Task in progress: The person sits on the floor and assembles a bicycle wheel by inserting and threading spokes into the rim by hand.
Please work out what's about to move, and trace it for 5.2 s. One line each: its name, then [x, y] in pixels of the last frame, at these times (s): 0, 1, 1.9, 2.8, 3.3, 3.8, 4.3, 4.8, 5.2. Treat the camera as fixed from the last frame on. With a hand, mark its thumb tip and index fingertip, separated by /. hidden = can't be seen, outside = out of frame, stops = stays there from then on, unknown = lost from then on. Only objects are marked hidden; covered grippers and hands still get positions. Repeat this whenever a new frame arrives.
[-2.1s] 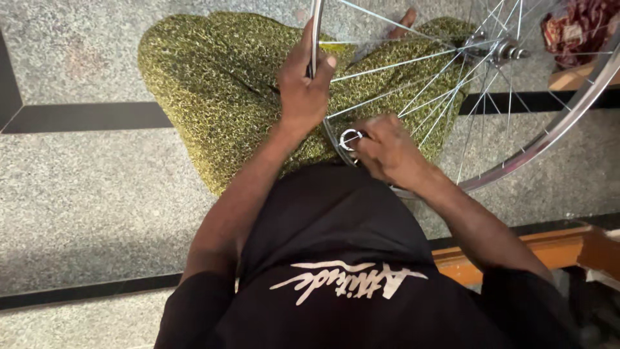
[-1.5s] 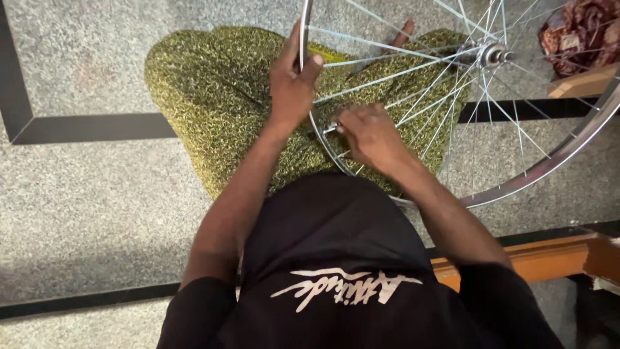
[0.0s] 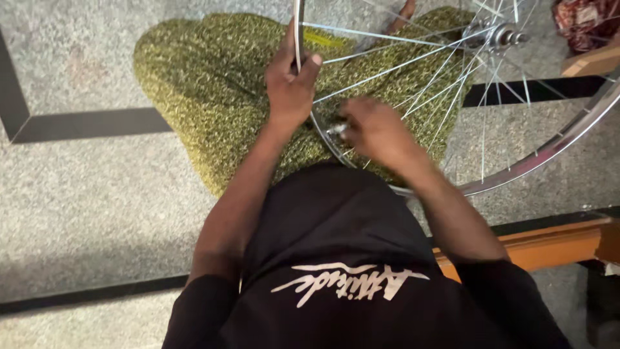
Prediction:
chrome spoked bicycle wheel: [489, 35] [485, 30] [488, 35] [485, 33] [487, 31] [485, 28] [485, 32] [478, 44] [481, 33]
small round metal spoke wrench: [339, 130] [332, 130] [335, 130] [340, 125] [325, 112] [318, 117] [322, 115] [328, 123] [328, 117]
left hand: [317, 57]/[292, 17] [308, 62]/[288, 25] [314, 60]/[290, 23] [312, 65]/[289, 27] [309, 65]/[282, 29] [304, 57]/[288, 24] [311, 58]/[293, 22] [325, 54]/[304, 6] [316, 50]/[296, 3]
right hand: [346, 137]/[345, 116] [344, 123]/[336, 110] [341, 146]/[340, 135] [344, 122]/[342, 122] [329, 111]/[329, 106] [331, 123]/[325, 111] [334, 121]/[334, 115] [337, 121]/[335, 109] [338, 127]/[334, 109]

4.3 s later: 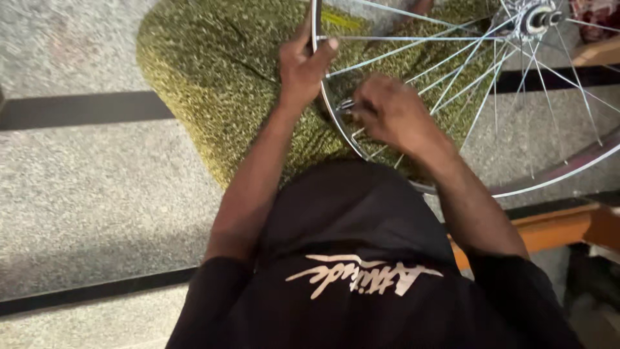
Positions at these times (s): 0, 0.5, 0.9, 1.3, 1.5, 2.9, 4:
chrome spoked bicycle wheel: [525, 19] [524, 34] [527, 22] [527, 27] [528, 31] [515, 27] [513, 22]
small round metal spoke wrench: [346, 106] [351, 114] [354, 108] [355, 113] [344, 112] [358, 137] [363, 137]
left hand: [334, 43]/[315, 4] [355, 41]/outside [346, 36]/outside [343, 36]/outside [345, 39]/outside [328, 38]/outside [329, 48]/[311, 5]
right hand: [358, 112]/[359, 106] [360, 112]/[359, 99] [364, 119]/[361, 100] [364, 124]/[364, 108] [355, 105]/[350, 92] [361, 140]/[358, 135] [369, 148]/[368, 141]

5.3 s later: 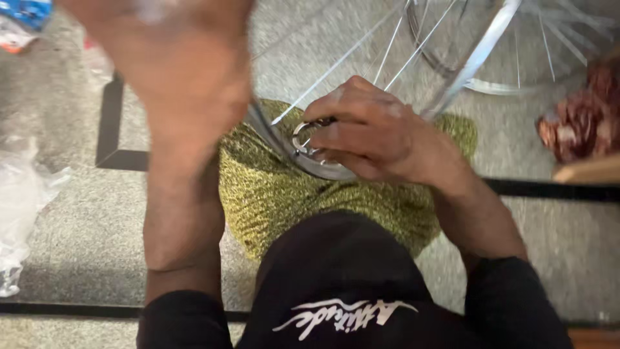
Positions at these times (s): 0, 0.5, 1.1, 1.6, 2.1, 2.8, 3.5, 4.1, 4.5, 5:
chrome spoked bicycle wheel: [378, 39] outside outside [364, 11] [367, 4] outside [349, 1] [386, 7] [439, 2] outside
small round metal spoke wrench: [310, 137] [311, 104] hidden hidden hidden hidden hidden hidden hidden hidden
left hand: outside outside [346, 117]/[299, 24] [388, 134]/[319, 4] [387, 132]/[308, 6] [376, 135]/[282, 13] [385, 137]/[287, 3] [402, 140]/[327, 10] [454, 118]/outside [461, 119]/outside
right hand: [316, 156]/[317, 143] [305, 130]/[305, 120] [341, 80]/[342, 65] [355, 78]/[341, 54] [341, 76]/[329, 45] [344, 77]/[331, 56] [333, 67]/[344, 58] [370, 77]/[380, 71] [432, 94]/[423, 63] [418, 27]/[397, 20]

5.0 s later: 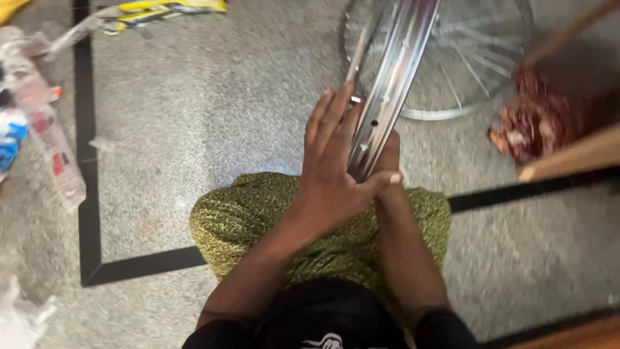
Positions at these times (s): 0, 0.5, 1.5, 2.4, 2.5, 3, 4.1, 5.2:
chrome spoked bicycle wheel: [386, 97] [350, 98] [331, 106] [333, 110] [335, 110] [334, 119] [326, 123] [325, 126]
left hand: [398, 178]/[356, 95] [378, 158]/[332, 87] [354, 186]/[314, 113] [358, 184]/[303, 110] [358, 185]/[305, 111] [355, 190]/[304, 116] [353, 200]/[298, 125] [350, 203]/[300, 132]
right hand: [373, 120]/[359, 115] [346, 107]/[337, 109] [338, 155]/[327, 135] [347, 158]/[340, 151] [335, 151]/[329, 146] [330, 158]/[324, 146] [328, 152]/[339, 142] [319, 173]/[318, 162]

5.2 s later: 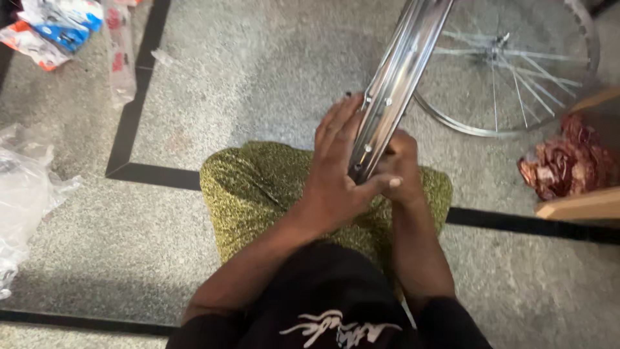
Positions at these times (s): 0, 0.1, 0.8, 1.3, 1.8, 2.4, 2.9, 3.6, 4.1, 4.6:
chrome spoked bicycle wheel: [387, 101] [388, 101] [383, 103] [382, 101] [382, 95] [381, 100] [374, 97] [377, 102] stops
left hand: [397, 180]/[363, 104] [401, 182]/[367, 107] [400, 205]/[361, 124] [395, 187]/[355, 105] [393, 170]/[348, 94] [394, 189]/[351, 110] [389, 179]/[342, 103] [391, 180]/[348, 101] [392, 182]/[351, 105] [386, 185]/[353, 113]
right hand: [367, 149]/[364, 139] [376, 143]/[366, 139] [381, 180]/[383, 163] [390, 177]/[382, 158] [376, 126]/[381, 119] [384, 124]/[381, 109] [370, 138]/[356, 131] [380, 167]/[370, 145] [374, 143]/[371, 127] [395, 141]/[404, 139]

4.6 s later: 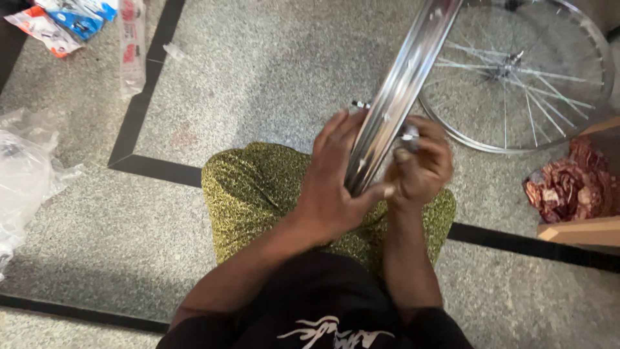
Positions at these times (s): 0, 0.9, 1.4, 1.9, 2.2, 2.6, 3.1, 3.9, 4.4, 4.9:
chrome spoked bicycle wheel: [389, 110] [385, 107] [374, 104] [374, 111] [373, 109] [384, 101] [382, 108] [373, 110] [378, 107] [384, 107]
left hand: [390, 192]/[360, 118] [401, 187]/[360, 99] [390, 178]/[347, 98] [393, 182]/[348, 104] [387, 177]/[352, 104] [392, 186]/[357, 108] [390, 186]/[346, 107] [389, 179]/[346, 98] [391, 182]/[348, 104] [390, 186]/[350, 109]
right hand: [401, 149]/[410, 147] [371, 140]/[379, 130] [373, 131]/[369, 120] [356, 150]/[351, 151] [379, 173]/[368, 160] [379, 146]/[379, 130] [377, 138]/[376, 126] [372, 136]/[362, 121] [358, 152]/[363, 127] [370, 158]/[375, 129]

